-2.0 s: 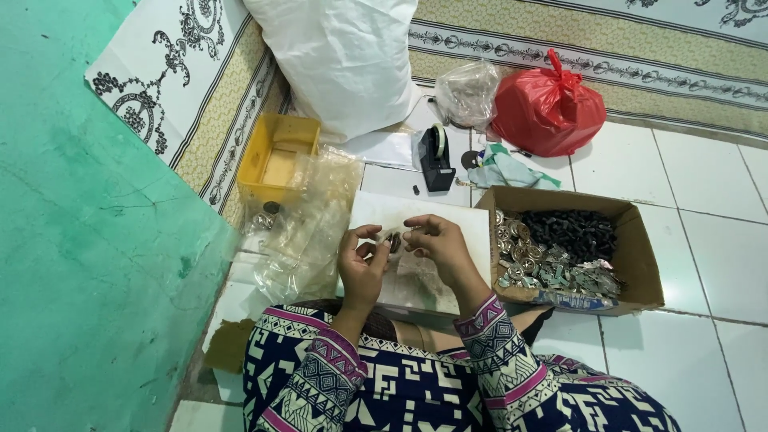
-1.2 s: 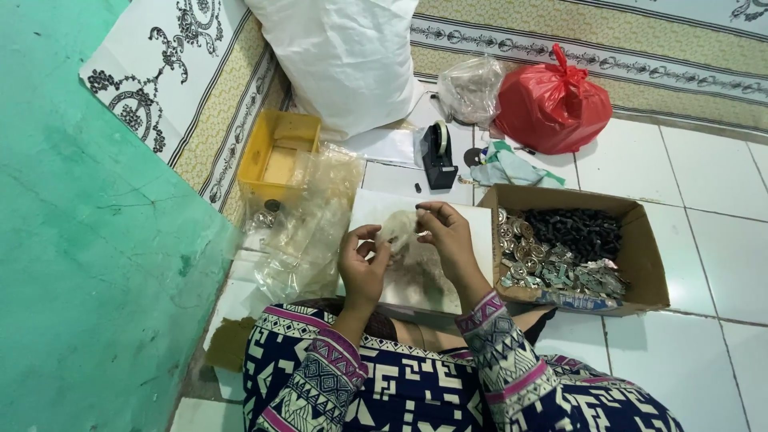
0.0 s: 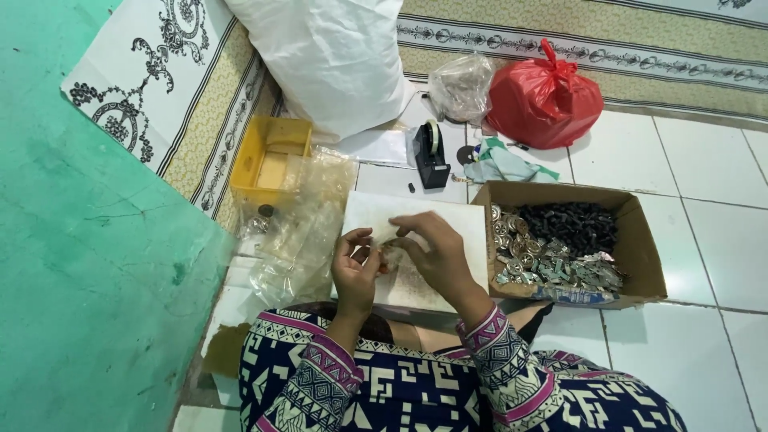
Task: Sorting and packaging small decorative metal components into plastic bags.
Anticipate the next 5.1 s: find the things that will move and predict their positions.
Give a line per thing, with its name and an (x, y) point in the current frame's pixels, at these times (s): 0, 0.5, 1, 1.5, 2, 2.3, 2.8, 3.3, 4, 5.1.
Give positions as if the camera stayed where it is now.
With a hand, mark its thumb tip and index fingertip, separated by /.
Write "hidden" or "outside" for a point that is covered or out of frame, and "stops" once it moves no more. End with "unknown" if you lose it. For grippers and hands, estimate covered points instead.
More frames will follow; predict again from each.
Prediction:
clear plastic bag of metal parts: (397, 259) (413, 262) (429, 270) (430, 268) (427, 261) (423, 261) (421, 264) (419, 269) stops
left hand: (379, 249)/(372, 233) (385, 250)/(383, 231) (403, 246)/(409, 227) (443, 310)/(425, 275) (423, 272)/(410, 265) (418, 247)/(399, 228) (408, 236)/(409, 230) (396, 240)/(408, 234) (413, 240)/(410, 232) (409, 245)/(408, 240)
right hand: (396, 238)/(392, 218) (427, 241)/(429, 232) (434, 275)/(448, 215) (437, 261)/(442, 260) (436, 233)/(438, 231) (424, 228)/(427, 226) (430, 230)/(430, 224) (445, 226)/(436, 218) (424, 249)/(438, 213) (426, 249)/(430, 236)

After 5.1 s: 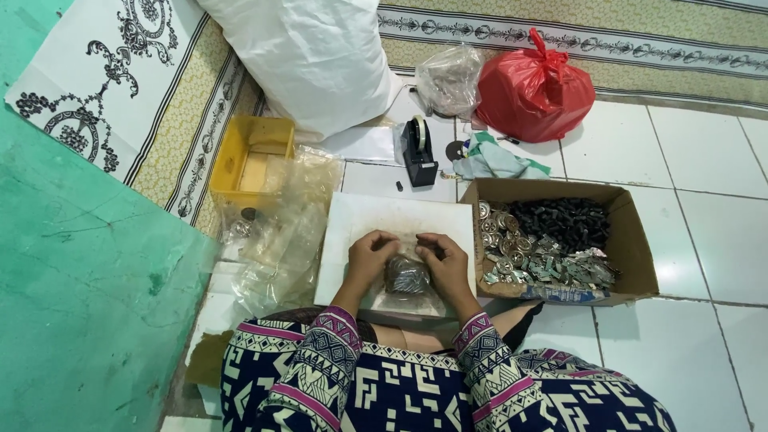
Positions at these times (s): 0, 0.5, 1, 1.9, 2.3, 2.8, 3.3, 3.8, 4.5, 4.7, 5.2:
clear plastic bag of metal parts: (407, 272) (408, 274) (395, 256) (399, 254) (405, 244) (405, 246) (404, 242) (405, 243) (400, 253) stops
strip of clear tape: hidden hidden hidden hidden hidden hidden (425, 162) (429, 163) (395, 224) stops
left hand: (397, 247)/(396, 242) (403, 254)/(395, 235) (392, 246)/(388, 233) (385, 238)/(388, 222) (385, 228)/(389, 213) (386, 229)/(387, 213) (384, 227)/(386, 213) (385, 228)/(385, 209) (391, 233)/(382, 210) stops
right hand: (415, 251)/(418, 238) (413, 249)/(416, 238) (384, 272)/(392, 241) (408, 218)/(406, 208) (437, 147)/(435, 146) (427, 152)/(429, 158) (427, 162)/(437, 170) (427, 168)/(433, 175) (390, 233)/(394, 236) (389, 237)/(392, 238) (394, 239)/(402, 233)

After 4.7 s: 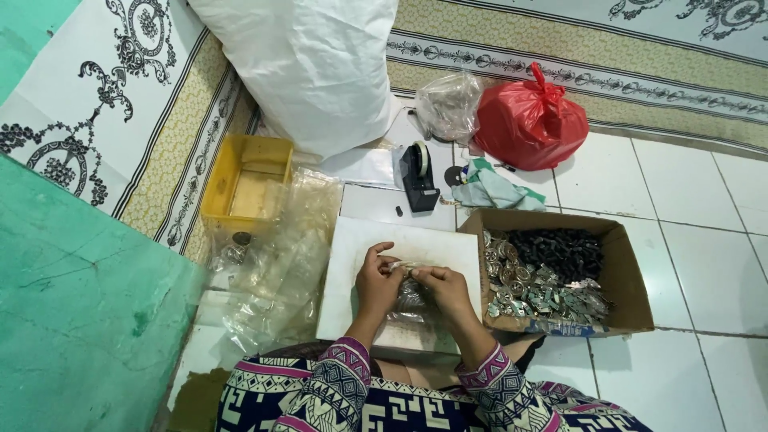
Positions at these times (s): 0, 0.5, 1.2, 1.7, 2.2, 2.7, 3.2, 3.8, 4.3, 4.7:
clear plastic bag of metal parts: (412, 298) (408, 295) (418, 294) (421, 294) (427, 297) (431, 299) (425, 298) (430, 303) (425, 292) (426, 293)
left hand: (402, 272)/(392, 248) (402, 270)/(394, 248) (407, 274)/(398, 249) (398, 277)/(395, 251) (398, 306)/(385, 291) (414, 288)/(404, 281) (434, 304)/(416, 274) (421, 289)/(403, 267) (423, 303)/(406, 286) (428, 300)/(408, 279)
right hand: (401, 277)/(402, 277) (404, 277)/(411, 270) (416, 287)/(450, 257) (442, 307)/(444, 284) (449, 297)/(455, 288) (444, 309)/(458, 279) (435, 316)/(437, 298) (443, 298)/(446, 292) (438, 301)/(445, 291) (426, 304)/(434, 297)

